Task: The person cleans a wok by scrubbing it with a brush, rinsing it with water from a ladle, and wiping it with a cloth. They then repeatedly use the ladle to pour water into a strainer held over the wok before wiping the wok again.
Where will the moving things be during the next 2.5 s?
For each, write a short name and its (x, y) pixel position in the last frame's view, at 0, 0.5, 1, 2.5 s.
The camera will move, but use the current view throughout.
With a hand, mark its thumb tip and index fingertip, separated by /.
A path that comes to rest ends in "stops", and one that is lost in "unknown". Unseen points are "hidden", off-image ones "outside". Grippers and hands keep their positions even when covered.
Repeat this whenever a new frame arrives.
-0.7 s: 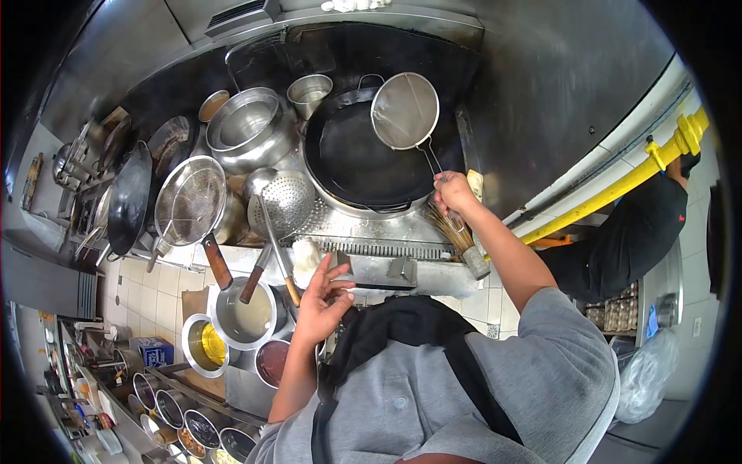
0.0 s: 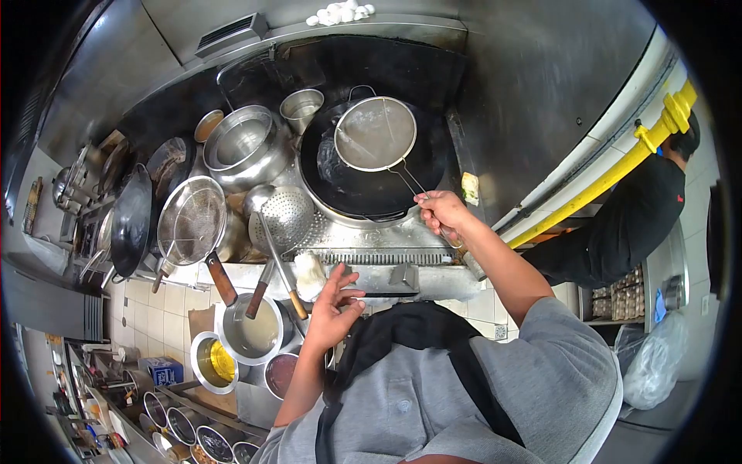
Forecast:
fine mesh skimmer with wire handle: (376, 135) (467, 78) (438, 96) (195, 231)
left hand: (360, 304)/(342, 264) (354, 306)/(337, 269) (333, 313)/(315, 278) (312, 385)/(298, 379)
right hand: (419, 198)/(419, 202) (486, 169)/(486, 163) (475, 176)/(475, 168) (414, 318)/(403, 306)

